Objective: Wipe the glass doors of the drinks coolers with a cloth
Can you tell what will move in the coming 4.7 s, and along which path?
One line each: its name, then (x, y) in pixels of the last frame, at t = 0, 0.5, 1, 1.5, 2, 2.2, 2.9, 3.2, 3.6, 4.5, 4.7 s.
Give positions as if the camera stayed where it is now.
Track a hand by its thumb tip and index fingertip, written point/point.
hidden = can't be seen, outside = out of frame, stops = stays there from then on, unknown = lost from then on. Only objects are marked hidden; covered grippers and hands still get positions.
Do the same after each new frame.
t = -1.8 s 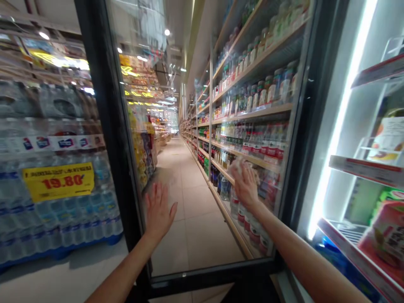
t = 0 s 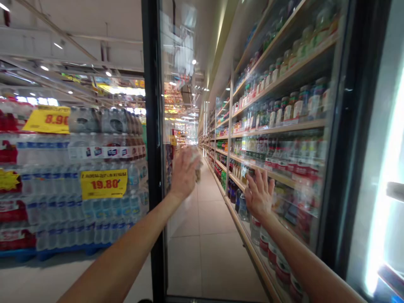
crumpled white cloth: (193, 162) (209, 175) (181, 144) (217, 169) (208, 145) (230, 162) (231, 169) (233, 165) (232, 168) (246, 161) (317, 154)
left hand: (194, 174)/(200, 163) (203, 175)/(209, 164) (193, 159)/(195, 145) (205, 167)/(215, 156) (208, 158)/(215, 146) (220, 161)/(228, 149) (222, 168)/(234, 159) (224, 167)/(233, 155) (228, 174)/(234, 160) (215, 177)/(206, 157) (216, 177)/(206, 158)
right hand: (246, 189)/(246, 176) (242, 185)/(238, 170) (242, 185)/(239, 171) (243, 185)/(239, 173) (243, 185)/(239, 172) (244, 186)/(239, 172) (246, 186)/(240, 174) (246, 186)/(240, 174) (242, 184)/(239, 168) (253, 174)/(245, 165) (290, 162)/(295, 147)

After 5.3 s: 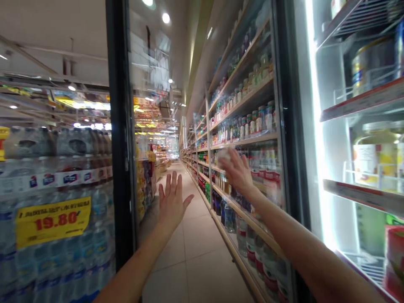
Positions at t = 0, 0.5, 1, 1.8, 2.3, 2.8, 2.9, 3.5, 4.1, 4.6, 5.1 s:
crumpled white cloth: (225, 158) (257, 159) (226, 187) (256, 185) (255, 191) (232, 203) (260, 191) (241, 205) (251, 214) (269, 200) (223, 224)
left hand: (192, 192)/(180, 174) (192, 192)/(182, 174) (192, 195)/(183, 178) (194, 205)/(187, 188) (194, 206)/(187, 188) (195, 214)/(189, 196) (194, 221)/(191, 203) stops
right hand: (229, 165)/(224, 156) (241, 173)/(243, 161) (232, 192)/(228, 181) (245, 198)/(243, 185) (252, 203)/(249, 190) (238, 212)/(229, 203) (247, 206)/(243, 193) (243, 215)/(235, 206) (260, 219)/(252, 207) (258, 213)/(256, 199) (234, 226)/(224, 218)

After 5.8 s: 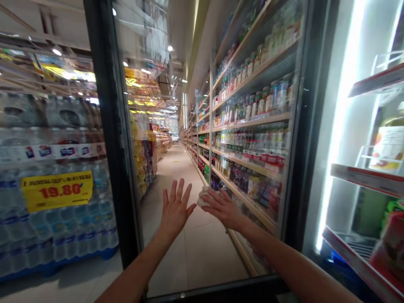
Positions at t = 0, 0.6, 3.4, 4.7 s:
crumpled white cloth: (206, 199) (200, 180) hidden (235, 117)
left hand: (193, 201)/(191, 185) (207, 197)/(209, 181) unknown
right hand: (216, 197)/(206, 193) (205, 195)/(200, 181) (194, 182)/(188, 173) (236, 127)/(233, 114)

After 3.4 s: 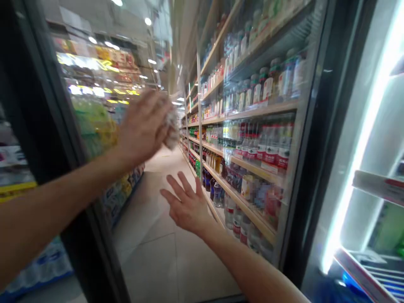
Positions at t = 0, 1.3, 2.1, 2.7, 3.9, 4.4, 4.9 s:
crumpled white cloth: hidden (228, 108) (229, 92) (282, 114) (304, 157) (266, 174) (205, 221)
right hand: (173, 203)/(163, 191) (231, 123)/(226, 102) (242, 109)/(237, 89) (266, 135)/(264, 115) (283, 173)/(288, 154) (254, 202)/(255, 186) (214, 228)/(199, 220)

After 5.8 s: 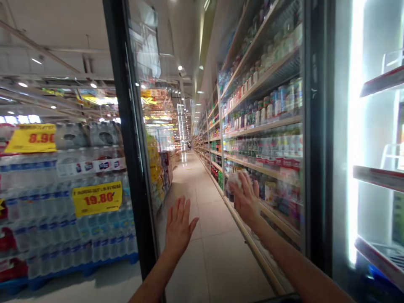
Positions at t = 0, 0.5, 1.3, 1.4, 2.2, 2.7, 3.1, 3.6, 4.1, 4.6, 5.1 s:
crumpled white cloth: (237, 181) (225, 200) (253, 191) (262, 188) (244, 211) (277, 204) (288, 204) (244, 216) (261, 189) (211, 206) (202, 227)
left hand: (195, 214)/(189, 200) (195, 213)/(189, 199) (194, 213)/(189, 199) (194, 213)/(189, 199) (195, 212)/(189, 199) (195, 213)/(189, 199) (195, 213)/(189, 199) (195, 213)/(189, 199) (194, 213)/(189, 200) (208, 207)/(212, 193) (194, 198)/(194, 190)
right hand: (233, 200)/(224, 192) (237, 206)/(229, 194) (244, 203)/(239, 190) (250, 204)/(248, 189) (256, 217)/(250, 203) (262, 218)/(262, 203) (273, 216)/(276, 203) (254, 221)/(246, 209) (250, 205)/(247, 191) (216, 211)/(215, 191) (226, 199)/(220, 188)

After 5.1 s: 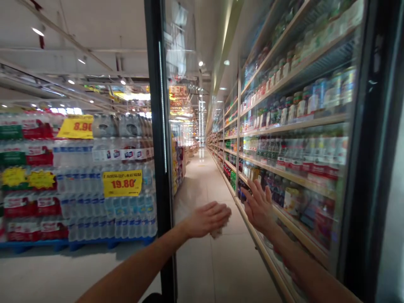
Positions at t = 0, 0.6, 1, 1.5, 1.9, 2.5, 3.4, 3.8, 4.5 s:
crumpled white cloth: (219, 224) (194, 168) (204, 186) (217, 202) (211, 160) (244, 189) (232, 145) (245, 163) (308, 182)
left hand: (212, 193)/(212, 185) (198, 189)/(203, 178) (201, 195)/(209, 188) (214, 198)/(224, 191) (213, 174)/(220, 163) (240, 181)/(253, 172) (240, 163)/(243, 146) (245, 173)/(253, 157) (231, 197)/(225, 178)
right hand: (246, 200)/(241, 187) (246, 199)/(241, 187) (246, 199)/(241, 188) (246, 200)/(240, 188) (256, 195)/(255, 180) (259, 194)/(257, 178) (260, 194)/(260, 179) (267, 193)/(270, 177) (289, 192)/(290, 178)

